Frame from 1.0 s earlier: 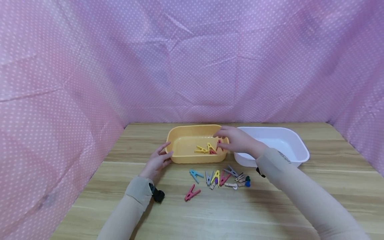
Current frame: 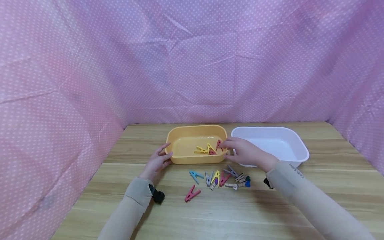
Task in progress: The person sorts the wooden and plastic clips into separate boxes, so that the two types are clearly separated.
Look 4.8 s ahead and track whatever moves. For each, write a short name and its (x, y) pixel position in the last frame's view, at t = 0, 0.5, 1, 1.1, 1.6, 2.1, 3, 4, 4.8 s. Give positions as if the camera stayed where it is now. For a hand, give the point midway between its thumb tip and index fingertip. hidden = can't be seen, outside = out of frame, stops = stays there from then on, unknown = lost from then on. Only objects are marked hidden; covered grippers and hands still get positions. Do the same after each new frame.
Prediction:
gray plastic clothespin: (231, 172) (231, 172) (231, 172) (231, 172) (231, 172) (231, 172) (233, 170) (231, 166) (227, 165)
right hand: (220, 155) (221, 160) (219, 160) (219, 161) (222, 165) (224, 168) (227, 173) (227, 170) (226, 168)

